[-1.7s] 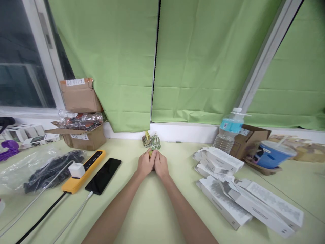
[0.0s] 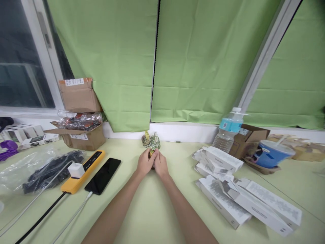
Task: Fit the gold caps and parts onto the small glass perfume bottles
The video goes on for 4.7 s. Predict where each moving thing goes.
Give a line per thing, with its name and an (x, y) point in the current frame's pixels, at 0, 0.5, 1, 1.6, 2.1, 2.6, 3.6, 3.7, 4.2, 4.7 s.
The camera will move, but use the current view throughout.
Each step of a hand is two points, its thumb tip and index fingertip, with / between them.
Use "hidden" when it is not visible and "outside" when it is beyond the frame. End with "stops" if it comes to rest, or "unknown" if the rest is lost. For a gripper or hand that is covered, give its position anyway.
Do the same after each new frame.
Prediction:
left hand: (156, 153)/(155, 156) (158, 154)/(155, 158) (158, 154)/(156, 158) (158, 154)/(157, 159) (162, 161)/(159, 156) (160, 160)/(156, 156) (155, 158)/(156, 152) (155, 158)/(156, 153) (160, 157)/(159, 153) (161, 159)/(159, 153)
right hand: (157, 151)/(152, 154) (157, 151)/(153, 156) (158, 151)/(153, 154) (161, 151)/(156, 156) (163, 150)/(157, 156) (167, 150)/(162, 155) (162, 152)/(158, 155) (162, 152)/(158, 156) (161, 151)/(158, 157) (162, 150)/(156, 156)

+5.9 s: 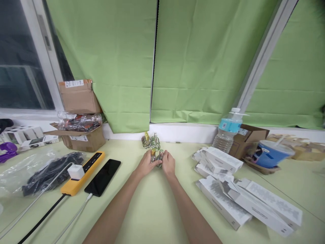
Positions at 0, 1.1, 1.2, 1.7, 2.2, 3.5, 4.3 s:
left hand: (161, 161)/(157, 154) (159, 158)/(151, 154) (158, 157)/(151, 153) (156, 155)/(151, 152) (158, 158)/(152, 152) (156, 162)/(153, 151) (157, 164)/(152, 151)
right hand: (166, 150)/(161, 157) (165, 150)/(162, 157) (164, 150)/(161, 157) (163, 150)/(159, 157) (163, 150)/(157, 155) (154, 160)/(155, 154) (155, 159)/(157, 154)

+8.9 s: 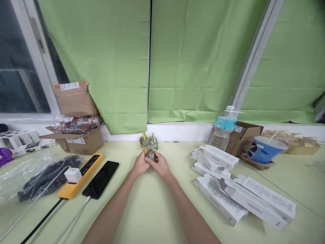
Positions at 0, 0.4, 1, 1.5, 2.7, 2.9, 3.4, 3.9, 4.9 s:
left hand: (152, 162)/(152, 151) (154, 163)/(153, 151) (156, 164)/(153, 151) (154, 163)/(152, 155) (151, 157)/(150, 152) (152, 156)/(151, 152) (151, 155)/(151, 152) (153, 157)/(152, 151) (155, 159)/(153, 151)
right hand: (147, 159)/(150, 153) (148, 159)/(152, 151) (151, 155)/(153, 151) (155, 152)/(156, 154) (149, 156)/(152, 162) (151, 155)/(153, 163) (150, 155)/(152, 162) (152, 154)/(149, 159) (152, 155)/(152, 150)

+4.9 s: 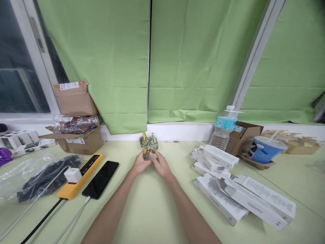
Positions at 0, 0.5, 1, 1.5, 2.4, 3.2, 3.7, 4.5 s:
right hand: (152, 154)/(152, 150) (155, 152)/(154, 152) (156, 152)/(155, 151) (157, 152)/(156, 153) (158, 151)/(160, 159) (156, 151)/(155, 153) (157, 151)/(155, 154) (160, 150)/(158, 157)

